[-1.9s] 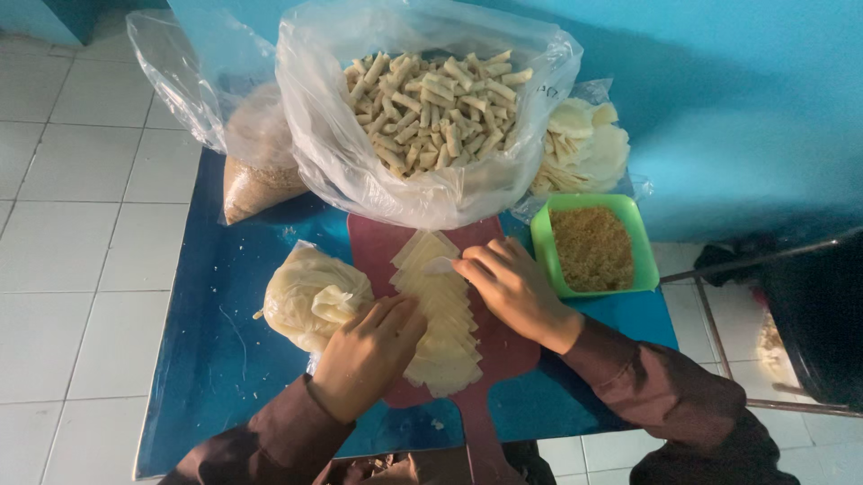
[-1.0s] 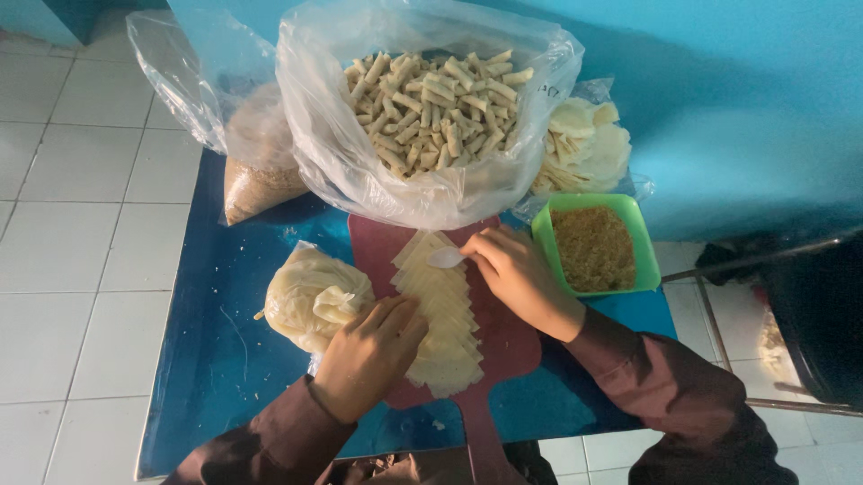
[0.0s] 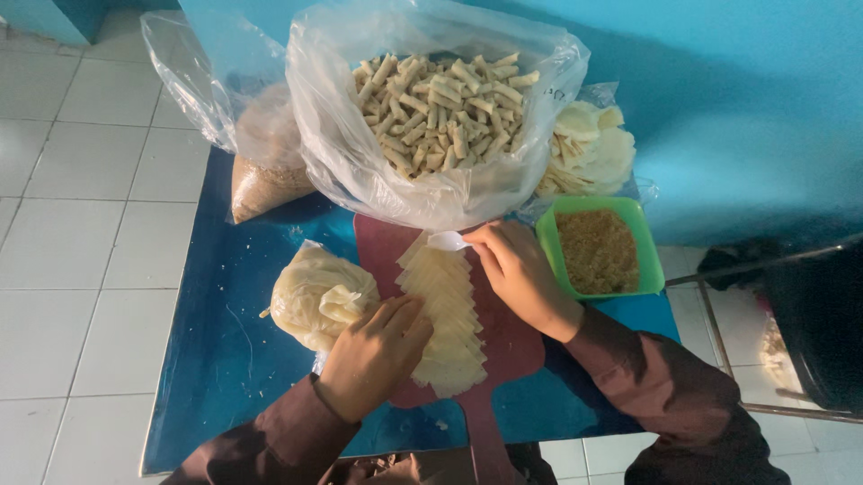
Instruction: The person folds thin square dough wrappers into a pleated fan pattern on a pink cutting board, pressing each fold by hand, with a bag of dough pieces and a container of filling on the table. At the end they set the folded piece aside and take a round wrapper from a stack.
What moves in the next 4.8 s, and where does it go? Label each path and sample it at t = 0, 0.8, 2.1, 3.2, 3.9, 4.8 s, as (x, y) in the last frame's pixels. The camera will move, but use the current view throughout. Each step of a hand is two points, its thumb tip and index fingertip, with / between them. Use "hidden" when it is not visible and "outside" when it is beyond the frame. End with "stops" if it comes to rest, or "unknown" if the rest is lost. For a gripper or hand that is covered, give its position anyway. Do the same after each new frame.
white plastic spoon: (457, 241) (457, 232) (452, 234) (447, 235) (453, 229) (483, 220)
right hand: (477, 246)/(473, 241) (482, 238)/(466, 225) (477, 237)/(463, 228) (472, 249)/(457, 236) (479, 238)/(462, 221) (507, 235)/(495, 215)

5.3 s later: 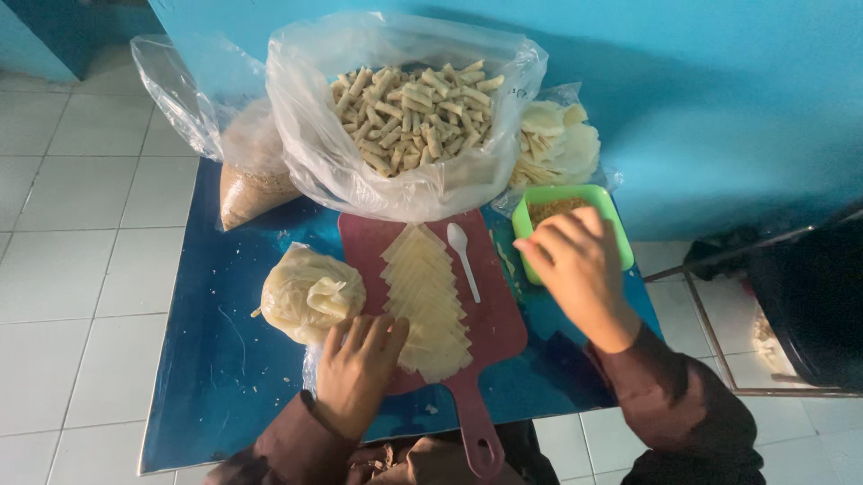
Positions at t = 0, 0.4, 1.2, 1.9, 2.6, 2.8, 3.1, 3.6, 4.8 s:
left hand: (391, 352)/(402, 319) (401, 347)/(391, 336) (405, 345)/(398, 339) (411, 342)/(403, 337) (414, 339)/(405, 332) (419, 342)/(411, 337) (424, 354)/(429, 341) (430, 353)/(428, 344) (424, 376)/(425, 357)
right hand: (523, 249)/(535, 249) (558, 245)/(558, 243) (431, 334)/(428, 319) (431, 352)/(424, 331) (439, 347)/(441, 337) (460, 341)/(457, 327) (463, 353)/(471, 340) (462, 350)/(471, 339) (445, 376)/(437, 348)

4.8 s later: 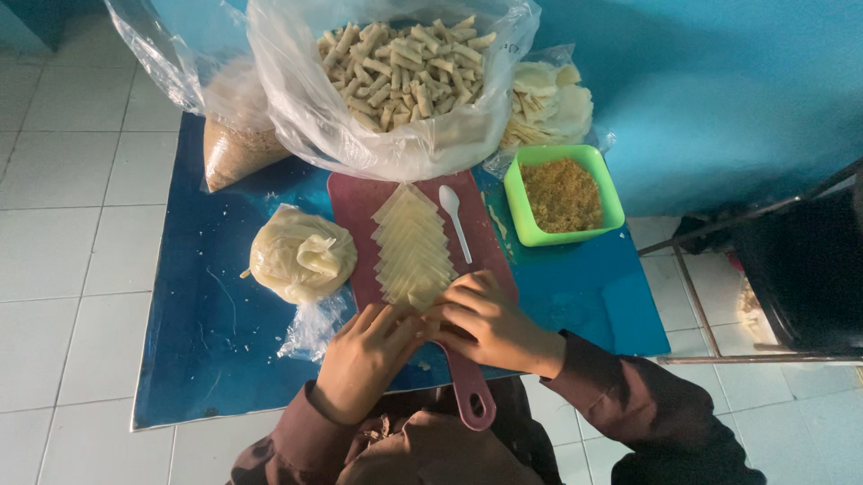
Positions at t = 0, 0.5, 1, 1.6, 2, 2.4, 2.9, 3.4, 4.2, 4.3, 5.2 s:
thin square dough wrapper: (423, 322) (426, 316) (424, 323) (423, 319) (425, 314) (421, 313) (421, 310) (421, 305) (411, 291) (410, 287) hidden
left hand: (417, 342)/(418, 323) (414, 318)/(401, 313) (403, 335)/(414, 315) (411, 312)/(405, 297) (415, 313)/(410, 296) (410, 314)/(404, 299) (403, 325)/(411, 289) (412, 308)/(404, 293) (391, 328)/(397, 295) (395, 330)/(401, 305) (399, 323)/(383, 307)
right hand: (438, 342)/(430, 315) (437, 319)/(434, 307) (443, 333)/(431, 322) (436, 321)/(433, 304) (434, 316)/(432, 305) (435, 319)/(435, 305) (432, 312)/(432, 299) (432, 309)/(429, 297) (439, 297)/(421, 277) (437, 289)/(420, 272) (535, 219)/(539, 209)

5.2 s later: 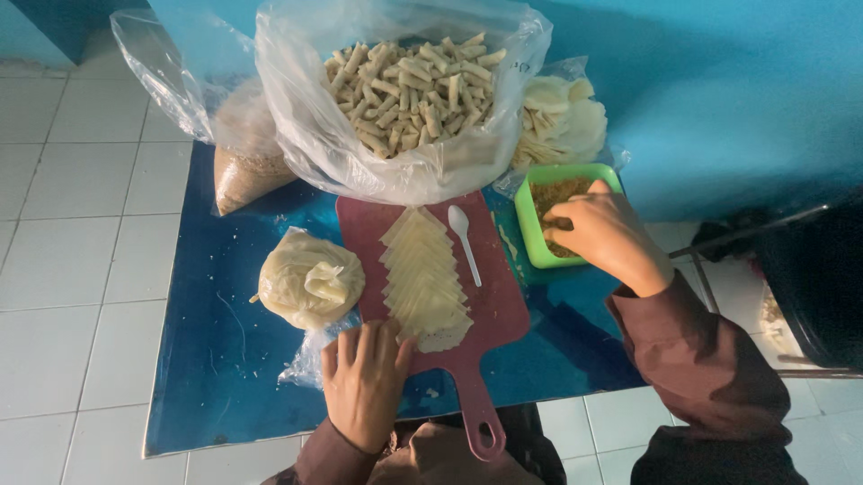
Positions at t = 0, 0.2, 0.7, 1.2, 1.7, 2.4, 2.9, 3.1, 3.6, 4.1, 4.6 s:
left hand: (410, 341)/(393, 324) (407, 347)/(398, 337) (412, 338)/(398, 329) (417, 335)/(408, 327) (418, 334)/(413, 322) (430, 347)/(432, 330) (427, 348)/(429, 328) (428, 339)/(422, 327) (420, 365)/(423, 338) (415, 341)/(414, 326) (416, 336)/(415, 324)
right hand: (548, 232)/(552, 222) (551, 231)/(551, 229) (534, 235)/(538, 231) (432, 336)/(423, 322) (433, 330)/(440, 315) (461, 324)/(466, 314) (449, 328)/(444, 316) (448, 337)/(441, 324) (459, 351)/(438, 336) (440, 338)/(433, 325) (446, 331)/(441, 321)

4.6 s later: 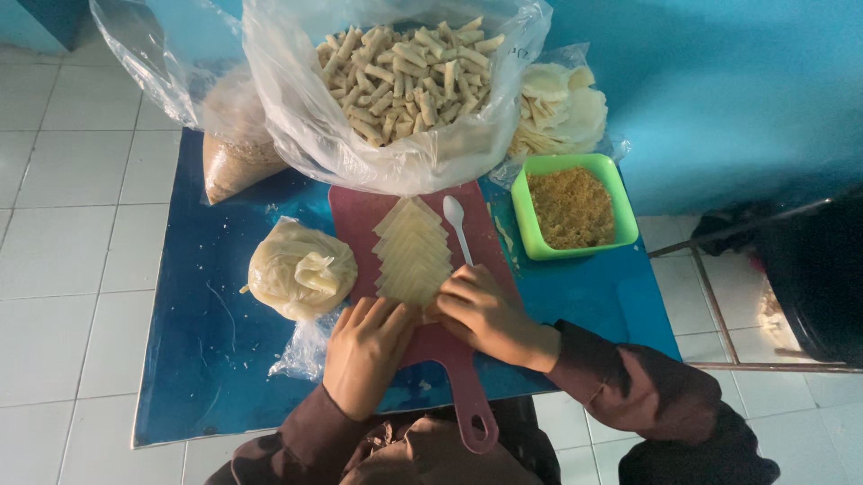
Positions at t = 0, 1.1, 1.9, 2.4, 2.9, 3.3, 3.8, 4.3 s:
thin square dough wrapper: (426, 314) (420, 310) (420, 299) (410, 279) (440, 199) hidden hidden hidden
left hand: (411, 327)/(410, 315) (408, 318)/(408, 296) (398, 322)/(406, 290) (397, 336)/(407, 302) (397, 331)/(406, 306) (400, 319)/(390, 309) (404, 316)/(393, 307) (403, 313)/(399, 298)
right hand: (441, 323)/(436, 313) (434, 315)/(428, 306) (438, 307)/(429, 295) (428, 294)/(421, 270) (471, 213)/(457, 191) (553, 210)/(553, 202) (553, 225)/(555, 221) (460, 271)/(458, 262)

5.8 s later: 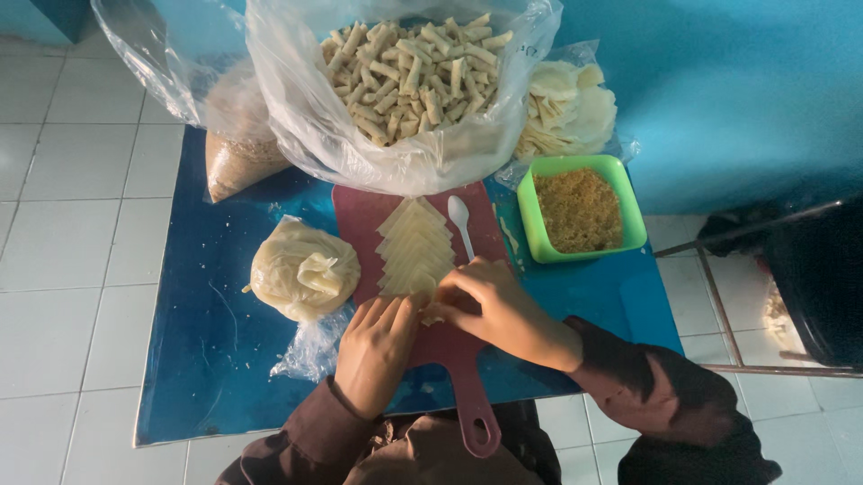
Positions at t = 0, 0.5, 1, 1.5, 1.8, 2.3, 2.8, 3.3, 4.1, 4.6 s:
thin square dough wrapper: (426, 302) (427, 305) (423, 305) (423, 297) (421, 298) (423, 290) (422, 286) (422, 273) (441, 222) hidden
left hand: (414, 324)/(419, 298) (407, 334)/(417, 310) (409, 315)/(407, 304) (411, 306)/(409, 293) (410, 317)/(414, 292) (411, 295)/(407, 282) (414, 297)/(409, 274) (404, 303)/(409, 272) (400, 318)/(409, 289) (407, 305)/(398, 292)
right hand: (438, 316)/(444, 300) (450, 320)/(427, 305) (433, 319)/(427, 298) (438, 304)/(435, 289) (433, 311)/(429, 294) (437, 295)/(434, 282) (437, 299)/(437, 284) (432, 287)/(431, 270) (455, 228)/(449, 217) (564, 180)/(556, 166)

